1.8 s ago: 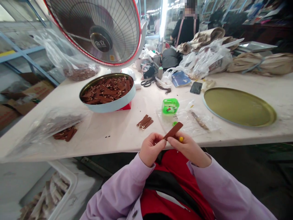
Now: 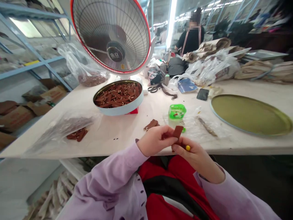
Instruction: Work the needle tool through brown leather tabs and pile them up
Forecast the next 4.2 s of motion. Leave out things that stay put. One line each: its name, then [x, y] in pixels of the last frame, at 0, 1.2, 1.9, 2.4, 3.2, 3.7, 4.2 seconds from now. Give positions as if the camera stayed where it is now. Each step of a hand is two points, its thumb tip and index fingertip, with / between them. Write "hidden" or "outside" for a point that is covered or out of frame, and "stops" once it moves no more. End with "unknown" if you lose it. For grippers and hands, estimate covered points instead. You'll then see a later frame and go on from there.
yellow-handled needle tool: [188, 148] [191, 144] [194, 141] [192, 146] [193, 149] [199, 139] [204, 125]
brown leather tab: [177, 134] [189, 132] [185, 132] [186, 135] [189, 136] [184, 133] [177, 125]
left hand: [174, 138]/[174, 137] [179, 144]/[176, 149] [181, 149]/[179, 149] [182, 150]/[176, 150] [180, 146]/[178, 145] [177, 140]/[173, 141] [172, 130]/[169, 132]
right hand: [174, 145]/[173, 147] [180, 138]/[178, 142] [182, 139]/[183, 145] [179, 143]/[178, 145] [180, 143]/[179, 146] [192, 132]/[188, 138] [206, 118]/[198, 122]

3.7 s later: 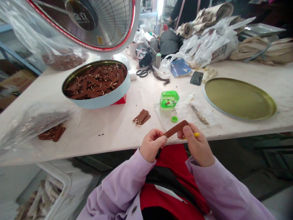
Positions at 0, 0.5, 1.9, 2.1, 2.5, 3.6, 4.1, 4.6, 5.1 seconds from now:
yellow-handled needle tool: [193, 135] [197, 115] [189, 148] [184, 145] [176, 139] [179, 135] [184, 146] [191, 148] [179, 145]
brown leather tab: [176, 129] [168, 118] [178, 132] [176, 132] [172, 130] hidden hidden hidden hidden
brown leather tab: hidden hidden hidden hidden hidden hidden hidden [175, 136] [171, 130]
left hand: [167, 137]/[164, 139] [163, 124]/[159, 126] [168, 143]/[163, 144] [167, 143]/[163, 144] [161, 140]/[160, 142] [96, 83]/[98, 83] [102, 85]/[105, 84] [160, 147]/[164, 141] [164, 147]/[159, 150]
right hand: [185, 127]/[180, 134] [200, 107]/[190, 112] [178, 139]/[175, 146] [168, 141]/[167, 143] [162, 139]/[163, 142] [166, 131]/[164, 132] [168, 141]/[164, 141] [172, 145]/[171, 148] [163, 142]/[163, 144]

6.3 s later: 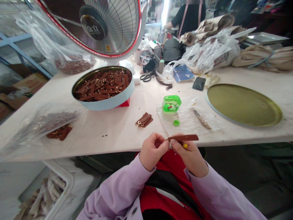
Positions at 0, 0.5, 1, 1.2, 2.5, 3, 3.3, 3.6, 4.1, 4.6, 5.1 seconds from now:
yellow-handled needle tool: [185, 146] [190, 131] [194, 119] [197, 120] [185, 147] [173, 140] [179, 132] [181, 131] [180, 134] [186, 134] [194, 151]
brown leather tab: [184, 138] [171, 128] [167, 120] [167, 121] [174, 134] [167, 129] [146, 118] [145, 115] hidden hidden hidden
brown leather tab: hidden hidden hidden hidden hidden hidden hidden hidden hidden [153, 114] [184, 134]
left hand: [171, 142]/[165, 144] [164, 136]/[163, 137] [162, 127]/[161, 129] [163, 128]/[161, 130] [170, 146]/[164, 146] [161, 139]/[159, 140] [143, 123]/[143, 123] [130, 113]/[129, 114] [112, 85]/[113, 87] [147, 118]/[149, 116] [175, 154]/[168, 156]
right hand: [172, 140]/[168, 144] [191, 121]/[182, 124] [197, 112]/[188, 116] [202, 112]/[192, 116] [168, 144]/[167, 145] [159, 138]/[160, 139] [168, 128]/[166, 127] [170, 126]/[168, 128] [169, 128]/[166, 132] [175, 132]/[167, 135] [175, 144]/[174, 146]

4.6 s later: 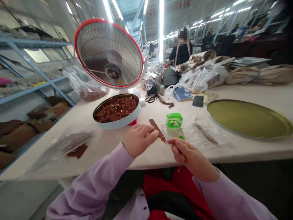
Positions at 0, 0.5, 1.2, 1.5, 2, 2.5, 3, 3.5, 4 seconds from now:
yellow-handled needle tool: [186, 145] [194, 159] [187, 155] [186, 153] [189, 156] [193, 146] [197, 132] [203, 134] [201, 145]
brown leather tab: [157, 130] [183, 144] [183, 143] [180, 143] [186, 148] [174, 141] [170, 134] [173, 135] [180, 141]
left hand: [153, 133]/[155, 131] [178, 162]/[173, 165] [174, 161]/[174, 162] [178, 159]/[172, 158] [175, 154]/[171, 157] [169, 149]/[169, 152] [165, 139]/[165, 143] [170, 141]/[169, 145] [174, 148]/[173, 152]
right hand: [176, 143]/[171, 147] [177, 153]/[178, 156] [173, 151]/[176, 155] [174, 151]/[176, 155] [175, 151]/[175, 157] [185, 139]/[180, 143] [199, 125]/[192, 130] [211, 127]/[199, 131] [212, 134]/[197, 140]

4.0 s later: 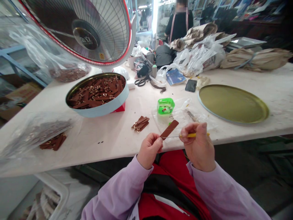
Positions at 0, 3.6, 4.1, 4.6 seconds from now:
yellow-handled needle tool: [194, 135] hidden hidden [180, 148]

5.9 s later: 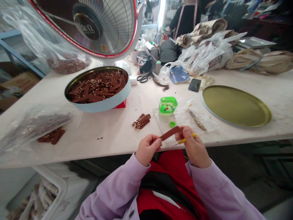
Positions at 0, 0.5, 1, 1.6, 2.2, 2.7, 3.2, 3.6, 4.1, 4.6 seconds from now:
yellow-handled needle tool: [185, 139] [192, 122] [198, 123] [204, 143] [178, 151] [172, 141] [172, 134] [174, 139] [188, 148] [184, 149]
brown leather tab: [170, 133] [161, 122] [164, 122] [173, 136] [170, 140] [142, 120] hidden hidden hidden hidden
left hand: [163, 139]/[161, 142] [156, 127]/[155, 131] [161, 129]/[158, 132] [165, 144]/[162, 146] [164, 152]/[160, 152] [136, 122]/[136, 123] [107, 90]/[103, 89] [112, 97]/[113, 97] [169, 151]/[164, 152] [167, 153]/[167, 151]
right hand: [185, 129]/[177, 132] [195, 115]/[185, 118] [204, 115]/[192, 119] [221, 131]/[199, 136] [163, 148]/[165, 152] [162, 136]/[160, 136] [162, 131]/[159, 134] [162, 134]/[157, 136] [171, 143]/[172, 147] [169, 145]/[170, 148]

